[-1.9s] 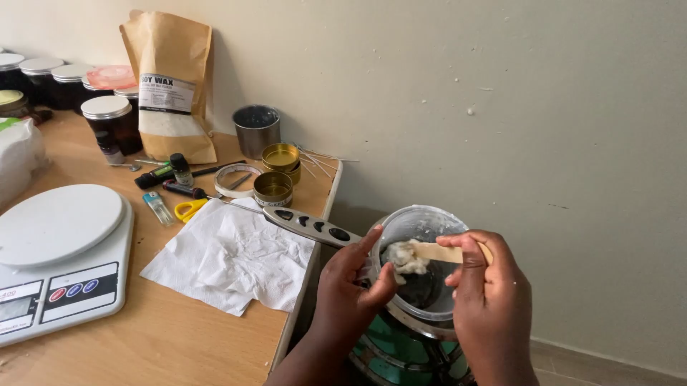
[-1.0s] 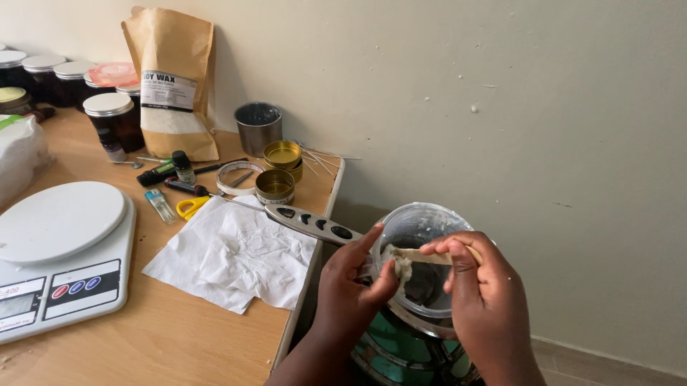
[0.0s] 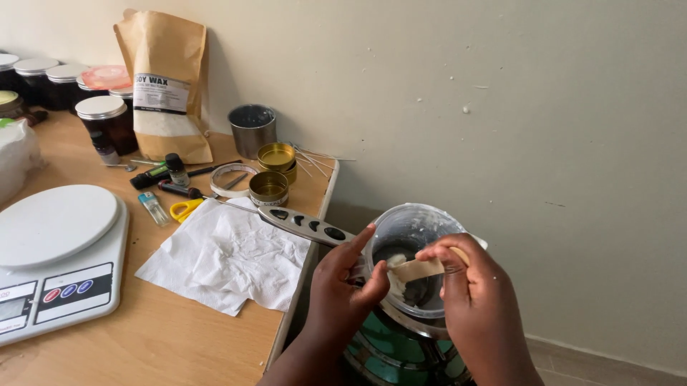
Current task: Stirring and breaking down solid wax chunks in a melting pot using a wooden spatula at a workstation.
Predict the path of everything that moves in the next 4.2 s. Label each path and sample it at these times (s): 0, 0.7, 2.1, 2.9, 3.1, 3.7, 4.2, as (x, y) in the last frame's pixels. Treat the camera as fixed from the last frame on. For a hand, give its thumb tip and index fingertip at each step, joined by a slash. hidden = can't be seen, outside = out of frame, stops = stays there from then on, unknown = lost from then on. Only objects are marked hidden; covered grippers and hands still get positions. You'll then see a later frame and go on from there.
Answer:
wooden spatula: (427, 267) (439, 264) (450, 267) (425, 275) (446, 270) (448, 270) (449, 276)
right hand: (444, 251)/(425, 259) (457, 248)/(438, 252) (474, 254)/(456, 259) (417, 267)/(435, 279) (446, 254)/(463, 268) (457, 247)/(470, 266) (453, 250)/(468, 271)

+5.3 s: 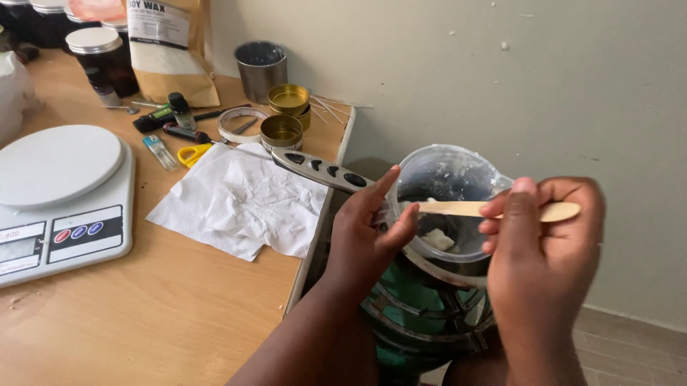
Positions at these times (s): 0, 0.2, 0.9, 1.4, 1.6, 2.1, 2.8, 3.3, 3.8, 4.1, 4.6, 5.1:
wooden spatula: (489, 210) (494, 218) (468, 222) (456, 211) (509, 220) (475, 229) (495, 201) (451, 215) (496, 207) (474, 211) (512, 208) (468, 220)
right hand: (526, 183)/(532, 200) (509, 181)/(516, 201) (484, 188)/(474, 209) (477, 188)/(478, 208) (543, 177)/(538, 200) (493, 199)/(479, 209) (538, 193)/(529, 183) (467, 193)/(448, 202) (537, 184)/(517, 191) (504, 186)/(487, 195) (548, 183)/(530, 193) (488, 192)/(467, 205)

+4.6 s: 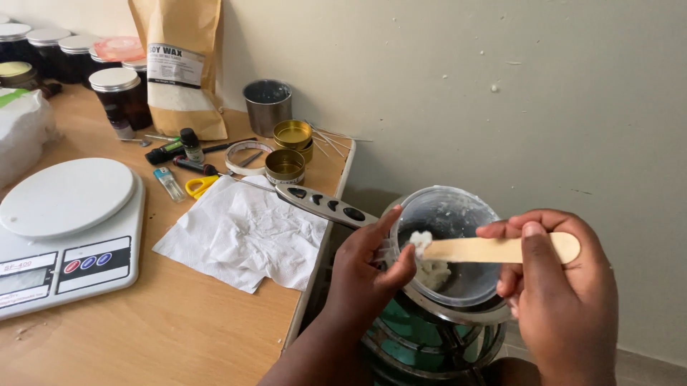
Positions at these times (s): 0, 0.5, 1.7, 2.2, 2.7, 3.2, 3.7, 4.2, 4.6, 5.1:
wooden spatula: (498, 250) (459, 259) (487, 237) (472, 242) (474, 248) (452, 249) (451, 251) (469, 246) (463, 256) (460, 245)
right hand: (530, 228)/(514, 236) (477, 234)/(458, 244) (515, 220)/(487, 228) (498, 224)/(479, 228) (503, 225)/(479, 236) (466, 233)/(437, 242) (458, 241)/(436, 246) (484, 230)/(459, 240) (482, 234)/(453, 249) (471, 235)/(452, 242)

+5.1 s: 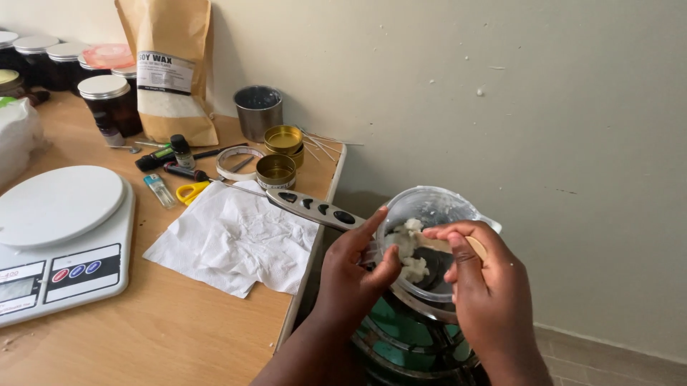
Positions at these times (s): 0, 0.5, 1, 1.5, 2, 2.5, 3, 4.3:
wooden spatula: (447, 246) (489, 247) (445, 272) (451, 251) (450, 278) (472, 241) (459, 254) (463, 241)
right hand: (457, 236)/(439, 243) (522, 227)/(503, 233) (453, 257)/(433, 269) (478, 228)/(449, 235) (456, 255)/(438, 260) (503, 224)/(472, 228) (462, 256)/(444, 245) (495, 223)/(469, 227)

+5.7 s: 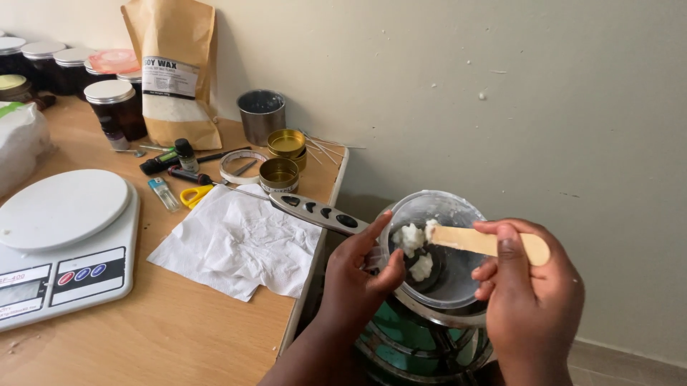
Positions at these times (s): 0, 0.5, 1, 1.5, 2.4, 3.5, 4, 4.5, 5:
wooden spatula: (488, 242) (443, 250) (456, 250) (461, 255) (459, 254) (475, 254) (469, 257) (459, 257) (455, 256)
right hand: (512, 226)/(487, 231) (452, 238)/(437, 240) (472, 236)/(449, 239) (481, 235)/(454, 242) (474, 235)/(454, 241) (493, 234)/(468, 239) (476, 244)/(474, 255) (452, 249)/(456, 256) (459, 243)/(462, 255)

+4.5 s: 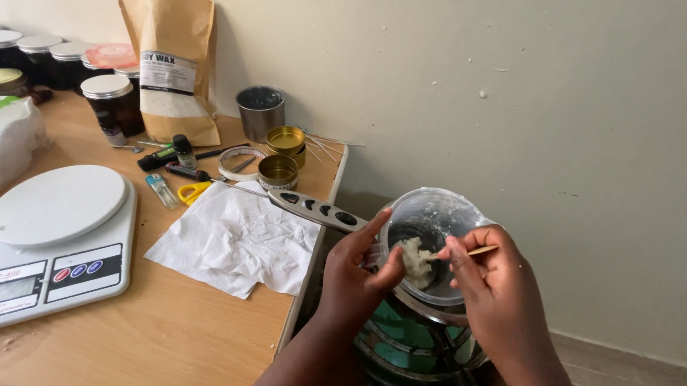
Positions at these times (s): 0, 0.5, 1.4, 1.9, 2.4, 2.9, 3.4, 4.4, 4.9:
wooden spatula: (459, 253) (455, 252) (460, 254) (485, 246) (470, 248) (460, 240) (444, 262) (446, 244) (469, 248)
right hand: (452, 245)/(457, 253) (460, 239)/(462, 251) (465, 240)/(467, 258) (503, 227)/(500, 242) (478, 228)/(482, 244) (485, 233)/(463, 230) (446, 249)/(434, 244) (467, 229)/(443, 236) (484, 234)/(472, 238)

